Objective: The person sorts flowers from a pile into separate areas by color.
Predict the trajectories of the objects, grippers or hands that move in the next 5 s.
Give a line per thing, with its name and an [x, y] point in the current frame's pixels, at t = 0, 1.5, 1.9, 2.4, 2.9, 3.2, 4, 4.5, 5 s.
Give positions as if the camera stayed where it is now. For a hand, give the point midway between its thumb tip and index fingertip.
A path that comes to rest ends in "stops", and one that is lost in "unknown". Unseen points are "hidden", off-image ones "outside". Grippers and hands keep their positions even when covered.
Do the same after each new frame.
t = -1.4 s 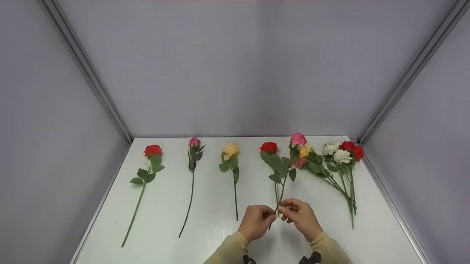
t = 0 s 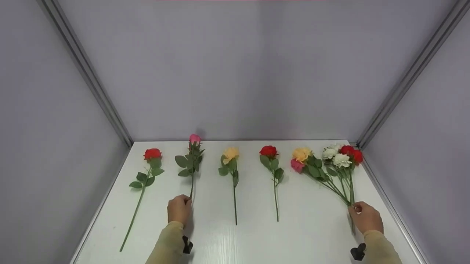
pink rose with leaves: [193, 169] [191, 178] stops
white flower sprig: [345, 178] [345, 178] [346, 177] [346, 177] [347, 174] [349, 171] [349, 162] [340, 157] [304, 157]
left hand: [190, 201] [187, 207] [187, 207] [187, 207] [186, 207] [186, 206] [183, 206] [197, 199] [264, 210]
right hand: [351, 208] [351, 208] [355, 210] [357, 207] [357, 203] [356, 197] [353, 193] [341, 190] [301, 190]

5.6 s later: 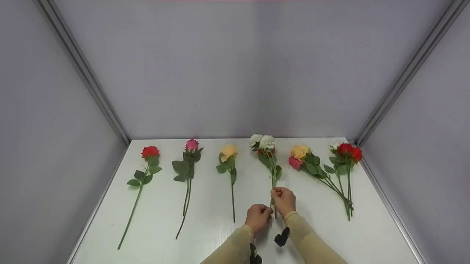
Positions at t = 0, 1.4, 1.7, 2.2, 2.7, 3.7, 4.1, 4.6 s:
red rose with leaves: [275, 174] [281, 173] [289, 160] [281, 165] [264, 169] [162, 163] [126, 170] [136, 176]
left hand: [270, 212] [265, 214] [267, 213] [267, 207] [265, 199] [162, 195] [128, 199] [128, 203]
right hand: [271, 191] [286, 200] [289, 194] [280, 199] [264, 206] [265, 208] [260, 210] [259, 210]

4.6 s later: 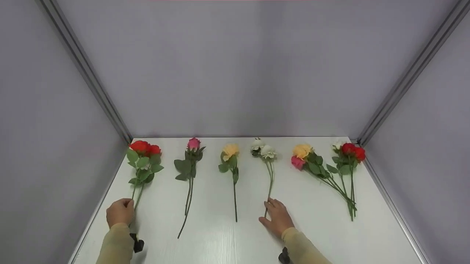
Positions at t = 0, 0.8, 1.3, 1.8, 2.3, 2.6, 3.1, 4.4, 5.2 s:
red rose with leaves: [137, 175] [138, 185] stops
yellow rose with leaves: [322, 172] [322, 172] [322, 172] [322, 172] [322, 172] [322, 172] [323, 172] [317, 142] [266, 157]
left hand: [130, 202] [134, 210] [133, 208] [133, 205] [157, 207] [166, 211] [167, 214] [185, 210] [258, 213]
right hand: [261, 210] [261, 210] [261, 208] [294, 201] [346, 197] [343, 199] [346, 201] [324, 177] [260, 200]

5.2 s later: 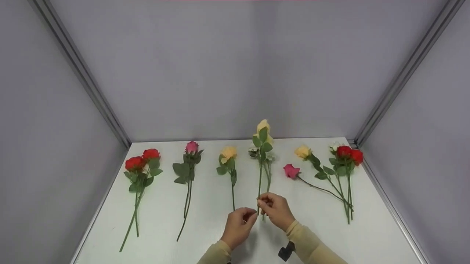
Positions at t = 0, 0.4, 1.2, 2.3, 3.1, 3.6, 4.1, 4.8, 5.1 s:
yellow rose with leaves: [261, 158] [253, 163] [224, 171] [225, 182] stops
leafless pink rose: [313, 186] [313, 186] [313, 186] [313, 186] [313, 186] [311, 186] [307, 182] [297, 153] [272, 166]
left hand: [255, 214] [249, 217] [229, 213] [233, 224] [235, 218] [232, 219] [232, 218] [252, 214] [255, 216]
right hand: [257, 201] [248, 207] [301, 210] [321, 210] [340, 204] [341, 202] [331, 193] [297, 184] [265, 198]

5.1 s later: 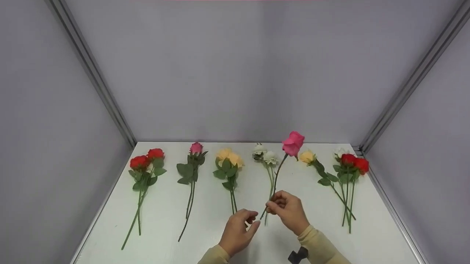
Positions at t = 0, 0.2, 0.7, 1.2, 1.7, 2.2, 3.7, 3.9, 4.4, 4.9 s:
leafless pink rose: [278, 169] [269, 175] [240, 172] [194, 169] [186, 182] [186, 187] stops
left hand: [258, 219] [252, 223] [233, 220] [191, 212] [184, 216] [187, 220] [187, 219] [187, 218] [189, 212] [189, 211]
right hand: [268, 202] [258, 208] [258, 212] [308, 205] [337, 207] [337, 211] [342, 215] [342, 215] [341, 218] [349, 215]

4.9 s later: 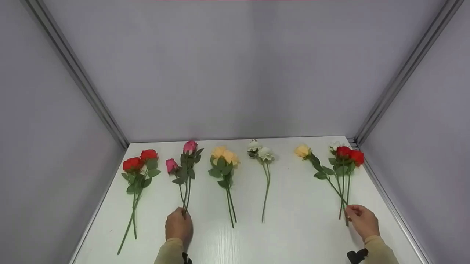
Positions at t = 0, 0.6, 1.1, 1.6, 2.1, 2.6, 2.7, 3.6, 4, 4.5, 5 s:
leafless red rose: [343, 177] [343, 177] [347, 176] [311, 158] [259, 159] [250, 161] [238, 160] [142, 169] [137, 185] [132, 192] [132, 192]
left hand: [185, 212] [199, 215] [201, 216] [241, 199] [261, 188] [249, 190] [236, 188] [135, 191] [126, 207] [124, 217] [122, 220]
right hand: [345, 208] [337, 210] [343, 206] [305, 202] [260, 211] [259, 212] [269, 212] [352, 208] [357, 211] [354, 211] [352, 207]

